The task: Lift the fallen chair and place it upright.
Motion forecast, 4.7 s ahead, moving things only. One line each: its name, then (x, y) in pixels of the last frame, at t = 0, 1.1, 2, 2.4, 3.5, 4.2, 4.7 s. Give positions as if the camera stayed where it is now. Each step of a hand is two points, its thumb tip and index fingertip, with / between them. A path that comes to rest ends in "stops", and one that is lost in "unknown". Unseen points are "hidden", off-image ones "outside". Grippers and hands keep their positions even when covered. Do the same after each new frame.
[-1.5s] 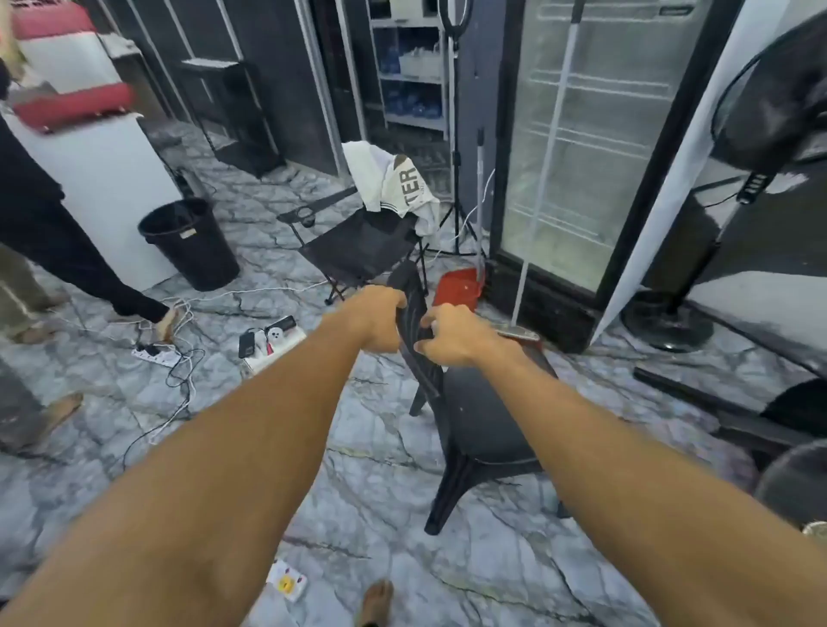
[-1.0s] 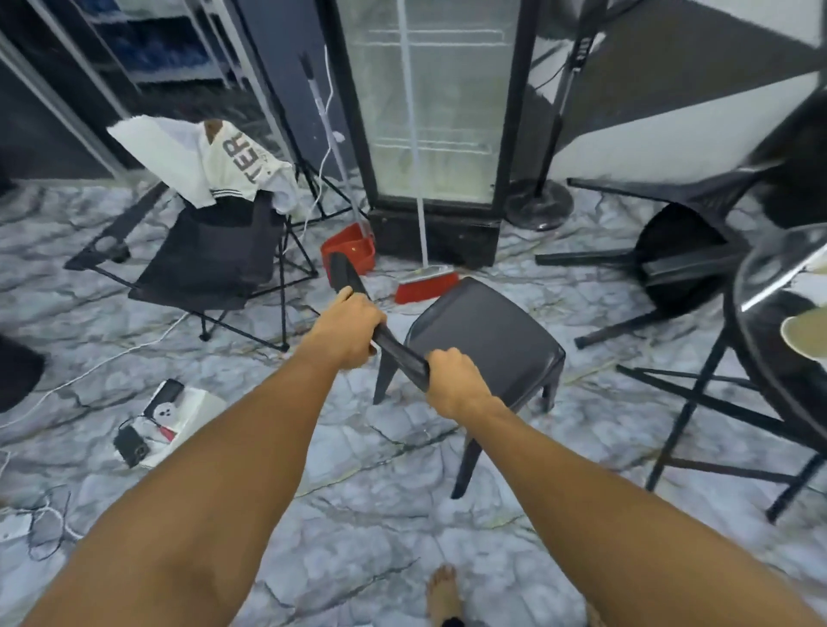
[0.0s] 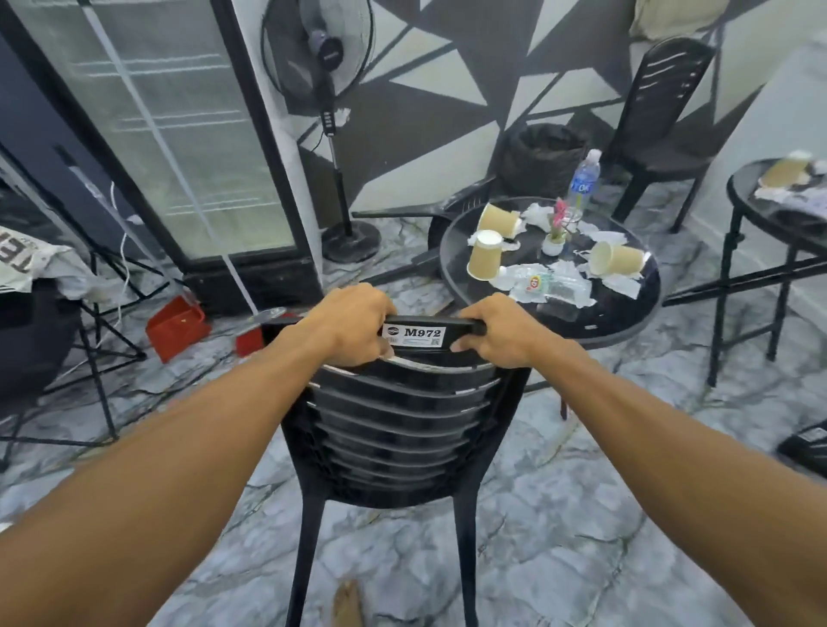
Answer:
black plastic chair: (394, 433) (652, 442) (675, 462) (678, 463) (691, 412) stops
left hand: (395, 351)/(387, 335) (751, 454)/(728, 445) (800, 505)/(799, 504) outside/(815, 516) outside (759, 179)/(737, 172) (630, 138)/(620, 140)
right hand: (454, 349)/(464, 343) (824, 450)/outside outside outside outside (782, 170)/(762, 163) (645, 128)/(629, 128)

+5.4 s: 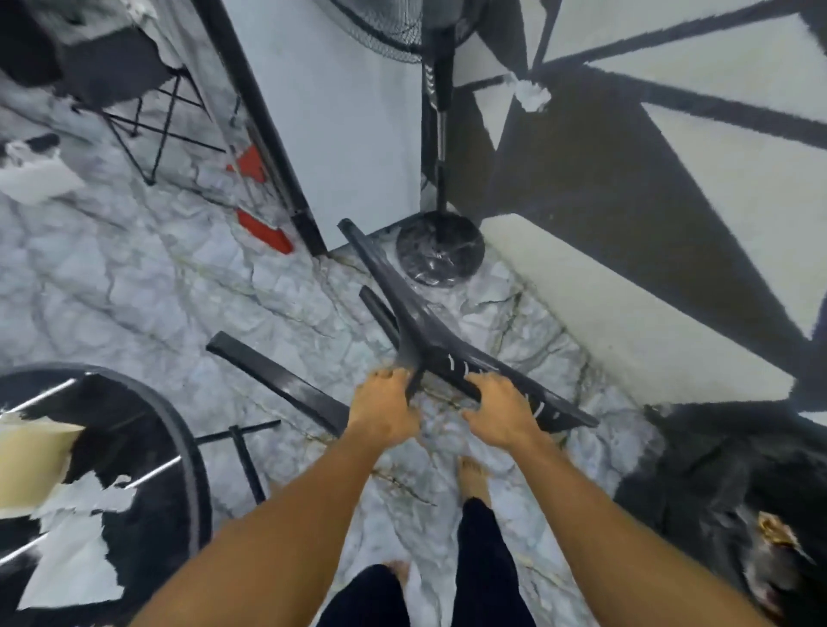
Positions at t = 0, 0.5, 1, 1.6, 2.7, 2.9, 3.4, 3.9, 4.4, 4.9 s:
black plastic chair: (413, 349) (413, 349) (426, 347) (389, 301) (256, 308) (281, 286) (365, 281) (362, 333) (382, 329) (395, 331)
left hand: (419, 410)/(406, 376) (441, 387)/(435, 352) (493, 375)/(501, 363) (444, 319)/(449, 295) (332, 383)/(323, 351) (330, 379)/(328, 372) (356, 293)/(350, 306) (431, 323)/(421, 309) (447, 312)/(440, 304) (454, 309)/(451, 305)
right hand: (461, 406)/(469, 372) (468, 375)/(475, 346) (537, 398)/(536, 386) (526, 343)/(519, 332) (337, 331)/(315, 305) (338, 279)/(327, 271) (350, 208)/(348, 192) (357, 207)/(352, 231) (386, 205)/(383, 223) (397, 210)/(394, 227)

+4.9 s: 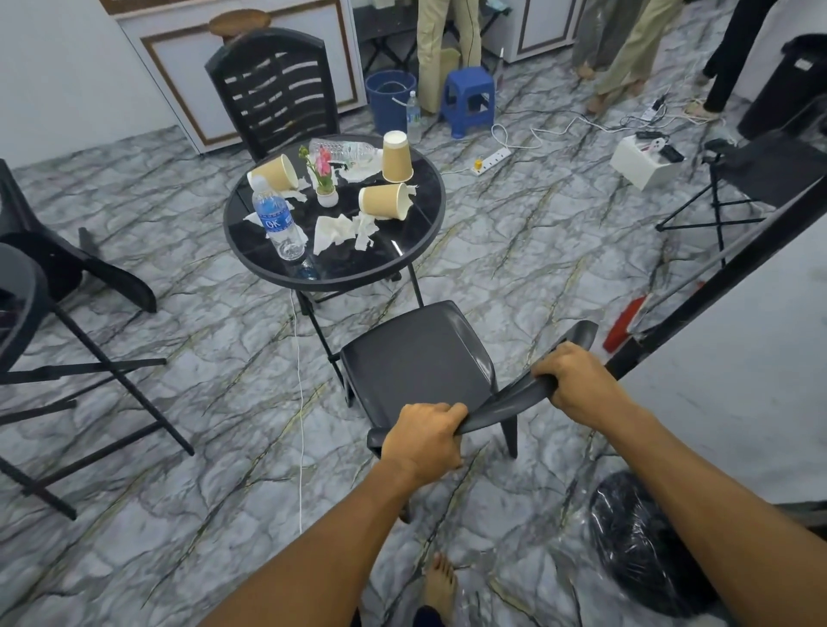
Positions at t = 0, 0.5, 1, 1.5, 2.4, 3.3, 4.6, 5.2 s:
black plastic chair: (433, 381) (416, 387) stops
black plastic chair: (45, 252) (45, 252) (45, 252) (45, 252) (45, 252) (45, 252) outside outside
left hand: (449, 437)/(451, 430) (399, 370)/(389, 374) (145, 307)/(139, 288) (66, 219)/(58, 206) outside outside outside outside
right hand: (566, 389)/(547, 388) (487, 356)/(459, 350) (173, 274)/(171, 259) (92, 192)/(91, 181) (17, 110)/(16, 110) outside outside outside

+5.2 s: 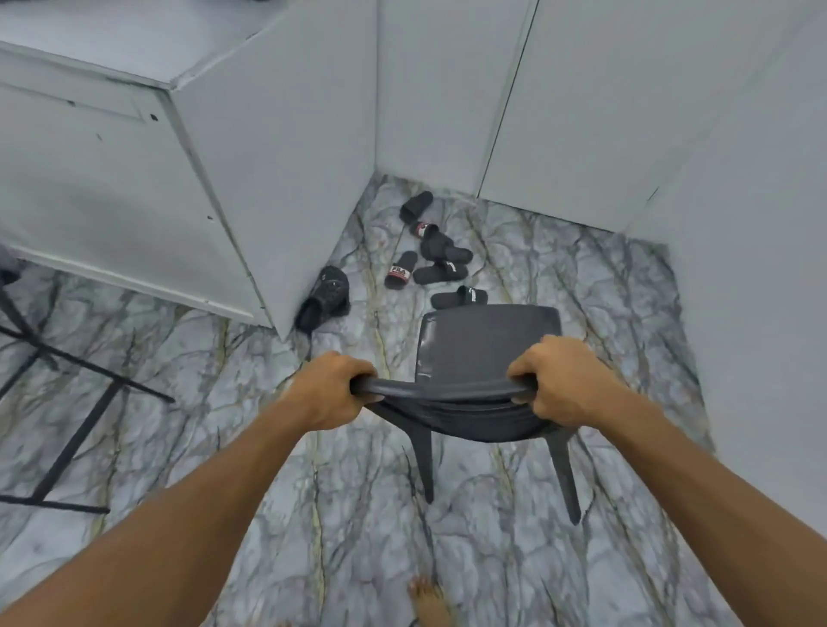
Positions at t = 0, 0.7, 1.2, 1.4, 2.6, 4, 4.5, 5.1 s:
black plastic chair: (481, 381) (342, 411) (111, 438) (114, 420) (138, 429) outside stops
left hand: (374, 393)/(372, 392) (236, 397)/(187, 390) outside (34, 517)/outside (83, 480)/(58, 502) outside outside outside
right hand: (517, 394)/(522, 388) (393, 356)/(420, 338) (134, 362)/(142, 352) (127, 347)/(129, 344) (210, 328)/(193, 339) outside outside outside

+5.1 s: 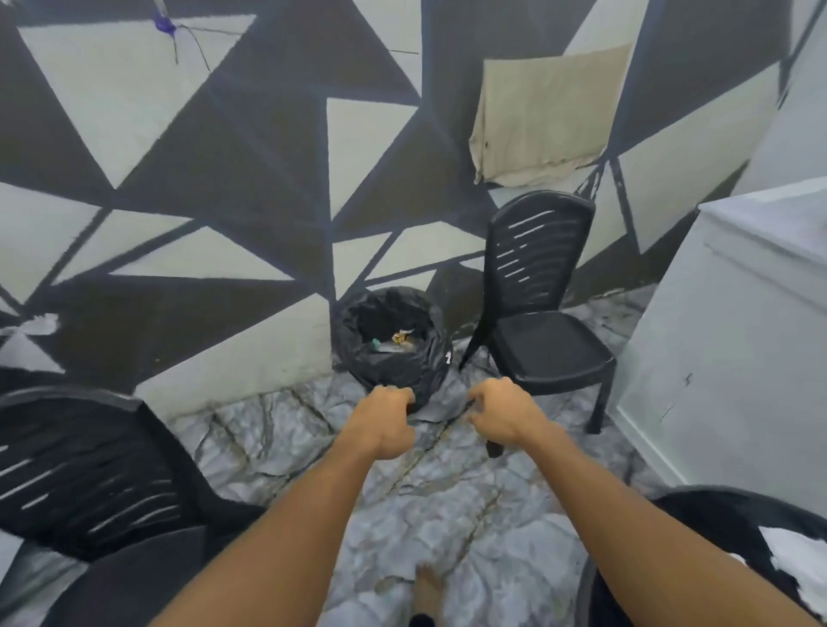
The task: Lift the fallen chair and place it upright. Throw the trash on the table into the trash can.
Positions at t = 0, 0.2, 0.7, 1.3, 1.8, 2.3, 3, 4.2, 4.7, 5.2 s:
black plastic chair: (540, 317) (540, 317) (540, 317) (535, 304) (560, 340) (580, 386) (541, 470) (532, 475) stops
left hand: (407, 428)/(410, 400) (413, 356)/(412, 339) (480, 230)/(485, 221) (499, 209)/(501, 214) (587, 223)/(636, 209) (629, 281)/(651, 271) (532, 299)/(529, 298) (519, 369)/(558, 389) (602, 530)/(658, 554) (683, 615)/outside
right hand: (467, 417)/(467, 406) (459, 343)/(458, 337) (497, 231)/(504, 226) (517, 191)/(529, 210) (583, 236)/(583, 235) (600, 305)/(605, 311) (486, 333)/(493, 337) (501, 400)/(521, 420) (581, 579)/outside outside

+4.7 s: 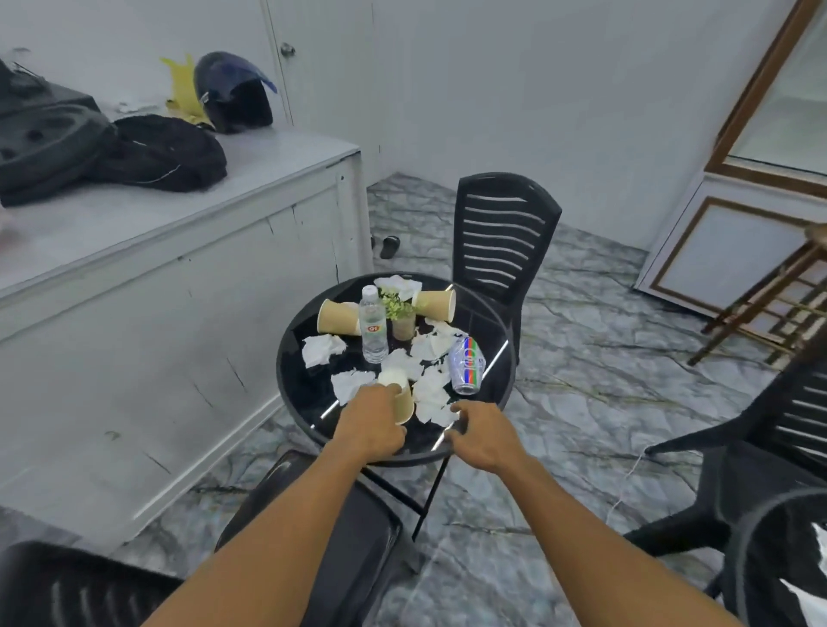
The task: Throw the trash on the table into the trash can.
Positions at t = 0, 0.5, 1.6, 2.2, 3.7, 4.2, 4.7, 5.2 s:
brown paper cup: (397, 394) (403, 394) (353, 393) outside hidden hidden hidden hidden
colorful drink can: (465, 365) (464, 356) (378, 370) outside outside hidden hidden hidden
left hand: (402, 428)/(396, 395) (410, 387)/(397, 353) (361, 384)/(342, 366) outside unknown
right hand: (444, 433)/(450, 410) (447, 375)/(459, 350) (393, 392)/(386, 347) outside outside outside (342, 351)/(330, 338) (417, 307)/(415, 310)

